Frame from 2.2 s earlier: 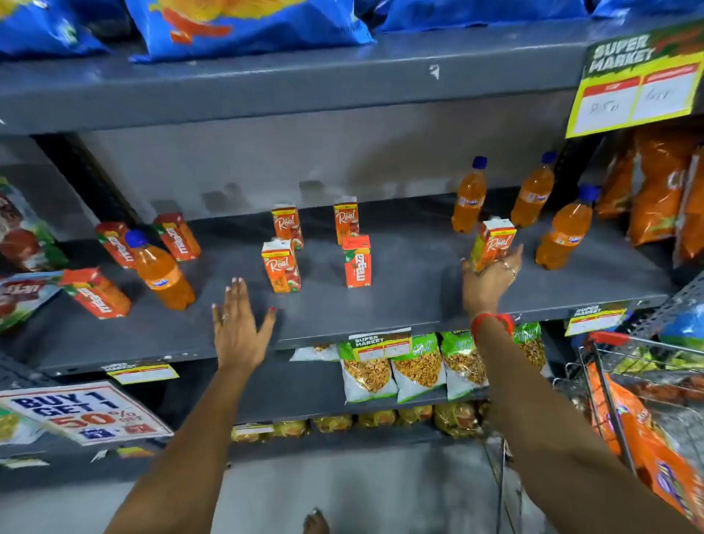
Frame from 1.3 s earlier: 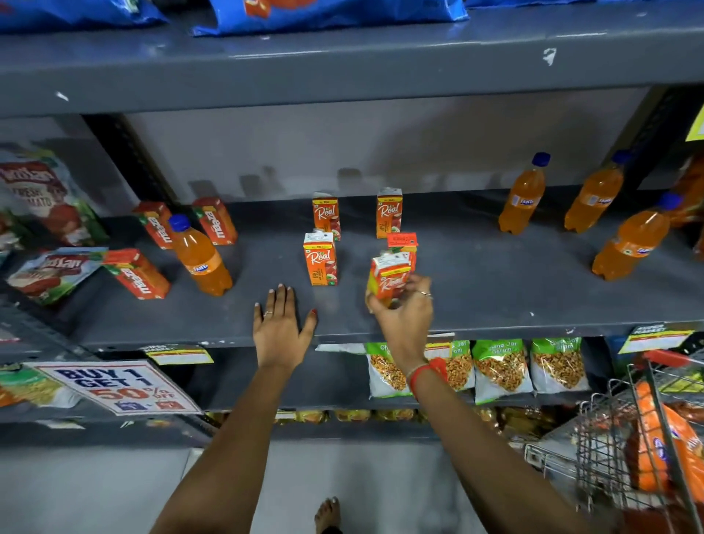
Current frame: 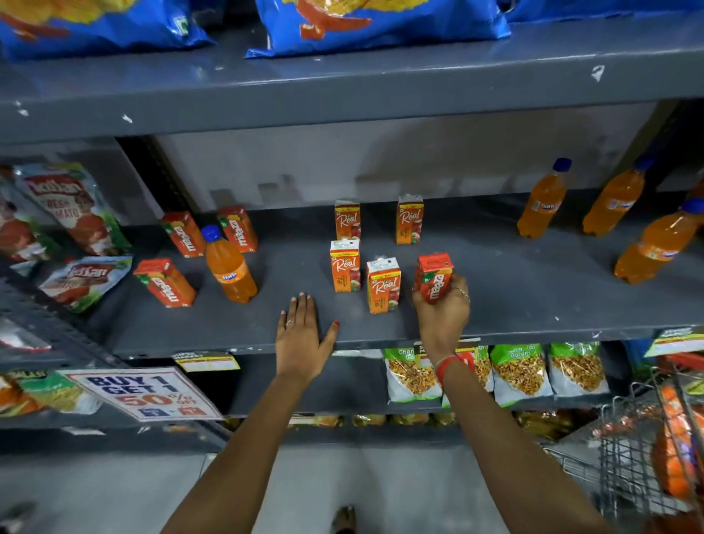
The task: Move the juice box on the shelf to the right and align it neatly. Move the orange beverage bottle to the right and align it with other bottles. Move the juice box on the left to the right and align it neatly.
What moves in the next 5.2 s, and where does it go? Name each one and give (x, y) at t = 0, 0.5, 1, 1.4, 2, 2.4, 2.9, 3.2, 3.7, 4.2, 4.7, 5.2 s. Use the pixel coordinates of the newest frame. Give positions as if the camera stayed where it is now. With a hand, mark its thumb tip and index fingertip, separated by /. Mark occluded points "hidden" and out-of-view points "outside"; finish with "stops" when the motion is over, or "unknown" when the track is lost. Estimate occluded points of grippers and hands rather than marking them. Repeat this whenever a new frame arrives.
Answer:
red Maaza juice box: (433, 277) (360, 312) (293, 258) (284, 259) stops
orange Fanta bottle with blue cap: (230, 268) (230, 268) (230, 268) (230, 268) (245, 273) (331, 308) (483, 292) (560, 258) (570, 248) stops
left hand: (336, 321)/(307, 296) (282, 334)/(261, 318) (241, 329)/(222, 303) (239, 327)/(223, 308) (241, 329)/(221, 305) (302, 335)/(288, 308) (368, 326)/(345, 302) (370, 328)/(345, 308) (372, 322)/(346, 313) (374, 322)/(347, 315) (372, 326)/(349, 308) (368, 327)/(346, 307)
right hand: (413, 290)/(437, 276) (338, 327)/(364, 308) (268, 272)/(292, 261) (258, 275)/(283, 255) (229, 294)/(248, 262) (316, 329)/(333, 297) (470, 311)/(486, 292) (544, 270)/(569, 254) (542, 272)/(591, 253) (556, 267)/(591, 249) (512, 285)/(550, 268) (373, 307)/(398, 289)

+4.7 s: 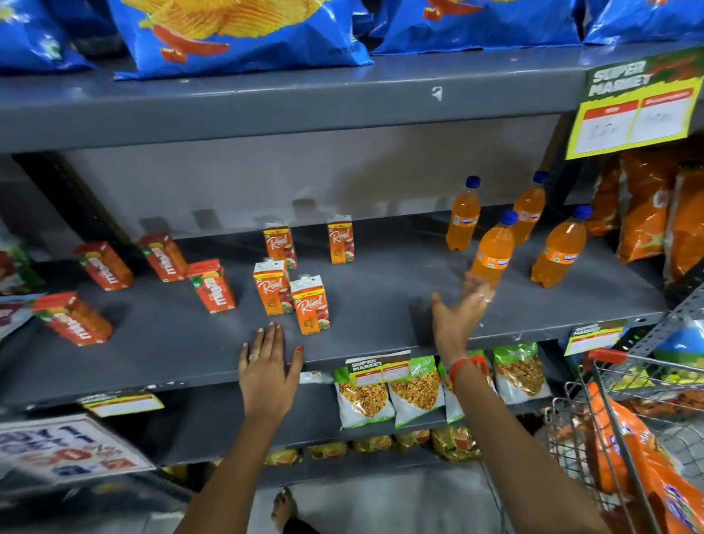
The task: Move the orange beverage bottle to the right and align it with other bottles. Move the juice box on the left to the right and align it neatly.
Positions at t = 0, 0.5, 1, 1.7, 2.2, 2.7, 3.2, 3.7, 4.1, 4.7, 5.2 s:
orange Real juice box: (310, 305) (307, 305) (309, 301) (349, 279) stops
red Maaza juice box: (211, 286) (211, 286) (211, 286) (211, 286) (211, 286) (213, 285) (168, 300) (140, 307) stops
left hand: (297, 349)/(277, 332) (294, 350)/(274, 331) (293, 348)/(274, 330) (292, 350)/(273, 329) (225, 360)/(197, 340) (132, 371)/(114, 351) (129, 375)/(114, 357) (98, 313)/(127, 303) (99, 315)/(131, 314) (103, 338)/(115, 325) (235, 297)/(256, 285)
right hand: (432, 295)/(464, 277) (296, 329)/(322, 308) (295, 316)/(322, 299) (328, 291)/(359, 276) (297, 340)/(302, 323) (187, 316)/(231, 282) (149, 323)/(172, 307) (140, 340)/(153, 309) (156, 341)/(156, 310) (223, 340)/(224, 314) (271, 328)/(271, 292)

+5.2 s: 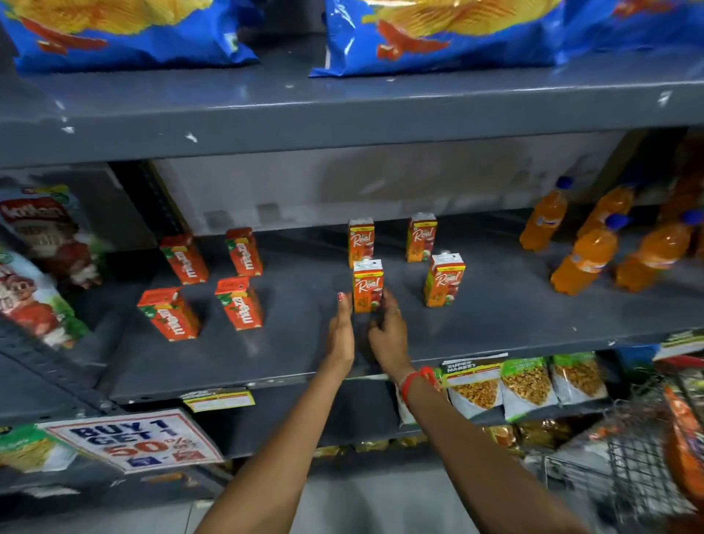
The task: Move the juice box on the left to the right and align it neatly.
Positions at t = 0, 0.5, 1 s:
left hand: (342, 295)/(358, 284) (343, 299)/(341, 288) (419, 287)/(427, 289)
right hand: (373, 327)/(371, 291) (417, 329)/(429, 291) (452, 315)/(448, 282)

